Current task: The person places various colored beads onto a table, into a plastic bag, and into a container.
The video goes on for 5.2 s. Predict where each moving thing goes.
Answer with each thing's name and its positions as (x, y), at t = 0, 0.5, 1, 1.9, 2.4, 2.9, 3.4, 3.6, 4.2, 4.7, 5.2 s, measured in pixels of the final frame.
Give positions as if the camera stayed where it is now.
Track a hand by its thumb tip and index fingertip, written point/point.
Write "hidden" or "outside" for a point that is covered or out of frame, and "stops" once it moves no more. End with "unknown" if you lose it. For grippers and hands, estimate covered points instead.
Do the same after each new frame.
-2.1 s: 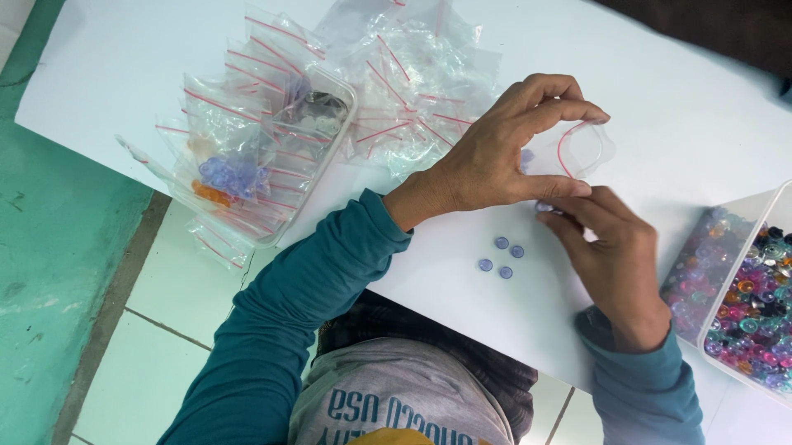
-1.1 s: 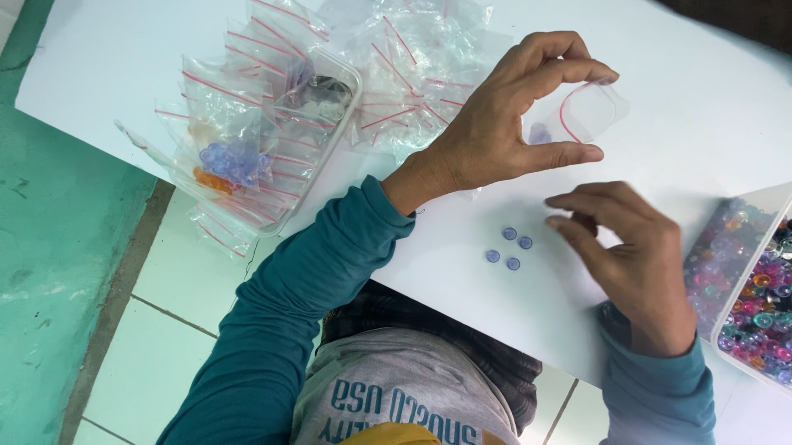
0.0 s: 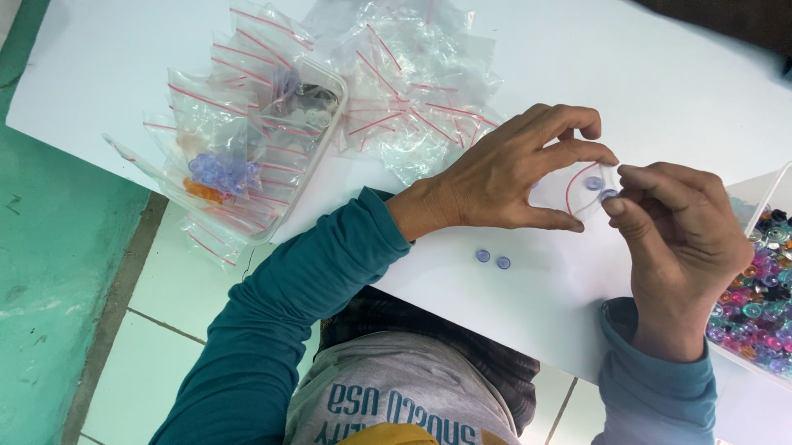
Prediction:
small zip bag for purple beads: (579, 189) (562, 121) (563, 138) (556, 163) (565, 174) (616, 150) (622, 148) (621, 151) (625, 161) (621, 151) (627, 161)
purple bead: (483, 256) (483, 256) (493, 278) hidden hidden hidden hidden hidden hidden hidden hidden
left hand: (590, 229)/(610, 160) (578, 166)/(590, 79) (576, 186)/(594, 103) (575, 131)/(607, 136) (576, 123)/(601, 147) (587, 187)/(575, 184) (587, 181)/(572, 172) (587, 176)/(576, 170) (583, 195)/(582, 179) (589, 177)/(582, 170) (594, 190)/(594, 176)
right hand: (606, 195)/(632, 173) (532, 239)/(532, 216) (492, 285)/(480, 276) (609, 176)/(620, 143) (533, 196)/(541, 194) (600, 178)/(595, 178) (602, 177)/(597, 167) (599, 178)/(600, 171) (594, 181)/(605, 179) (603, 175)/(602, 176) (637, 167)/(634, 175)

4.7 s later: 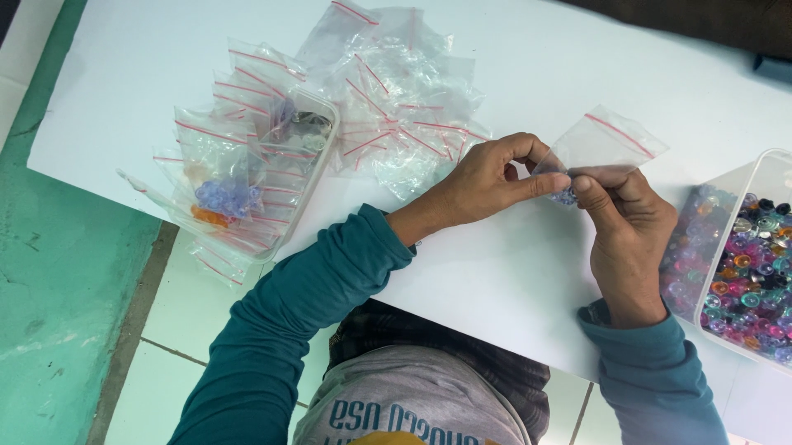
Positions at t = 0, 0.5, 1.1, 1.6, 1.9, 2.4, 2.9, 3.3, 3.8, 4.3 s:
small zip bag for purple beads: (594, 156) (600, 165) (572, 161) (568, 160) (425, 164) (246, 209) (240, 206) stops
left hand: (562, 182)/(558, 176) (568, 193)/(569, 181) (553, 182)/(556, 169) (540, 169)/(547, 163) (231, 282)/(215, 267) (230, 234)/(217, 218) (334, 245)/(331, 228) (728, 305)/(775, 289) (696, 240)/(713, 254) (718, 259)/(722, 280)
right hand: (578, 179)/(578, 180) (609, 170)/(607, 177) (577, 169)/(577, 169) (591, 156)/(591, 165) (429, 161)/(433, 168) (224, 184)/(214, 122) (489, 252)/(486, 215) outside (781, 297)/(786, 232) outside

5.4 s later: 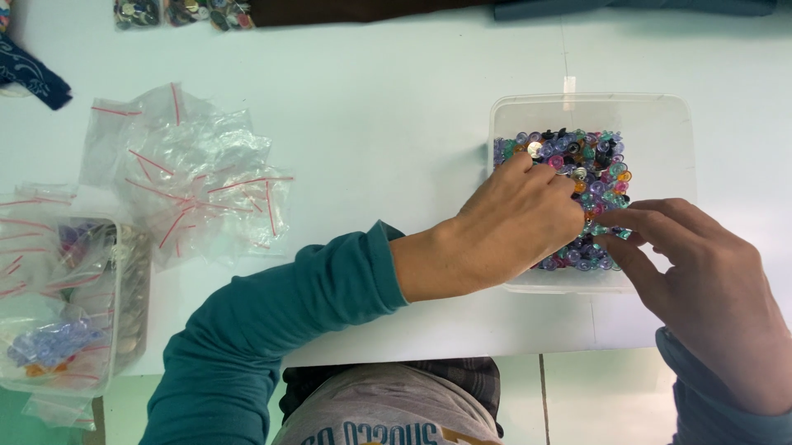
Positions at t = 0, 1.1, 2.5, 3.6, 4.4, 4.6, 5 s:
left hand: (540, 209)/(542, 234) (443, 190)/(443, 186) (527, 153)/(545, 161) (346, 240)/(346, 231) (519, 145)/(531, 167) (519, 138)/(530, 163) (484, 132)/(495, 164)
right hand: (607, 239)/(598, 218) (496, 222)/(485, 211) (597, 220)/(594, 218) (373, 250)/(374, 239) (539, 238)/(522, 231) (537, 235)/(523, 231) (527, 228)/(524, 216)

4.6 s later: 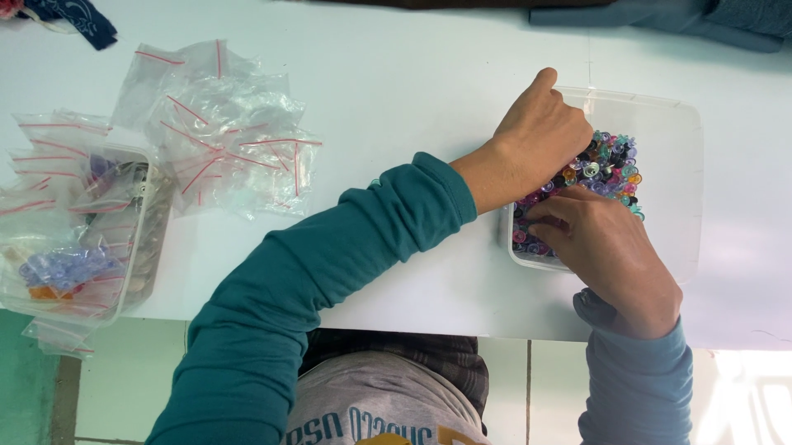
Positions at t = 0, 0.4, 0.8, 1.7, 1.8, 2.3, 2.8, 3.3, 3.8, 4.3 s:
green bead: hidden hidden (407, 247) hidden hidden hidden hidden hidden (382, 247) (382, 247)
green bead: hidden hidden hidden hidden hidden hidden hidden (416, 281) (373, 272) hidden
left hand: (535, 134)/(544, 158) (510, 114)/(518, 144) (327, 216)/(340, 235) (517, 157)/(520, 197) (529, 158)/(543, 185) (531, 143)/(542, 170) (535, 144)/(543, 170) (384, 243)/(383, 247) (353, 269)/(354, 266) (443, 253)/(444, 243)
right hand: (546, 223)/(531, 220) (541, 206)/(539, 195) (405, 252)/(399, 240) (586, 214)/(579, 201) (594, 220)/(588, 211) (576, 224)/(568, 220) (573, 219)/(570, 213) (409, 288)/(413, 276) (373, 273)/(370, 271) (507, 251)/(510, 254)

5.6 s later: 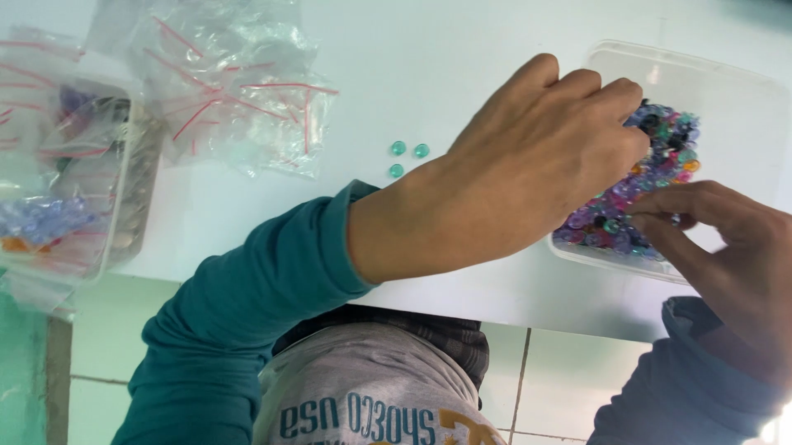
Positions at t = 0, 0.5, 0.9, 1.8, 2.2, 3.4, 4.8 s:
small zip bag for green beads: hidden hidden hidden (252, 113) (341, 106) (386, 112) (327, 42)
left hand: (550, 141)/(579, 180) (357, 266)/(346, 253) (354, 257)/(336, 234) (251, 181)/(203, 135) (361, 126)/(282, 54) (389, 131)/(368, 55) (361, 76)/outside
right hand: (641, 220)/(633, 208) (388, 279)/(379, 271) (379, 251)/(371, 235) (287, 121)/(290, 120) (362, 127)/(365, 122) (417, 127)/(420, 128) (406, 163)/(406, 134)

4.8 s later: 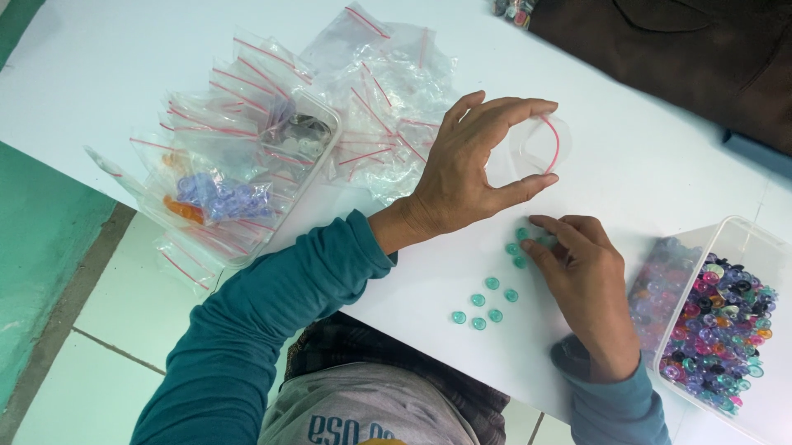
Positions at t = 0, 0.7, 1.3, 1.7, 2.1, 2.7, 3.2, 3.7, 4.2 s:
small zip bag for green beads: (538, 146) (560, 210) (533, 150) (553, 195) (558, 217) (541, 165) (552, 224) (553, 198) (564, 231)
green bead: (522, 234) (576, 211) hidden hidden hidden hidden hidden hidden hidden
green bead: (538, 241) (578, 215) hidden hidden hidden hidden hidden hidden hidden
green bead: (512, 248) (512, 251) (512, 254) (568, 238) hidden hidden hidden hidden hidden
green bead: (520, 261) (520, 261) (517, 255) (571, 239) hidden hidden hidden hidden hidden
green bead: (478, 299) (478, 299) (478, 299) (478, 299) (478, 299) (478, 299) (478, 299) (478, 299) (570, 286)
green bead: (495, 315) (495, 315) (495, 315) (495, 315) (495, 315) (495, 315) (495, 315) (497, 314) (576, 290)
left hand: (553, 178)/(546, 114) (568, 229)/(584, 180) (556, 183)/(547, 115) (562, 213)/(574, 164) (566, 234)/(581, 185) (561, 200)/(554, 129) (563, 250)/(587, 196) (565, 236)/(572, 166) (562, 258)/(587, 204)
right hand: (529, 246)/(533, 221) (579, 218)/(598, 201) (513, 262)/(509, 247) (562, 242)/(576, 228) (589, 233)/(608, 221) (505, 298)/(497, 283) (567, 236)/(586, 215) (492, 317)/(484, 291) (562, 292)/(575, 276)

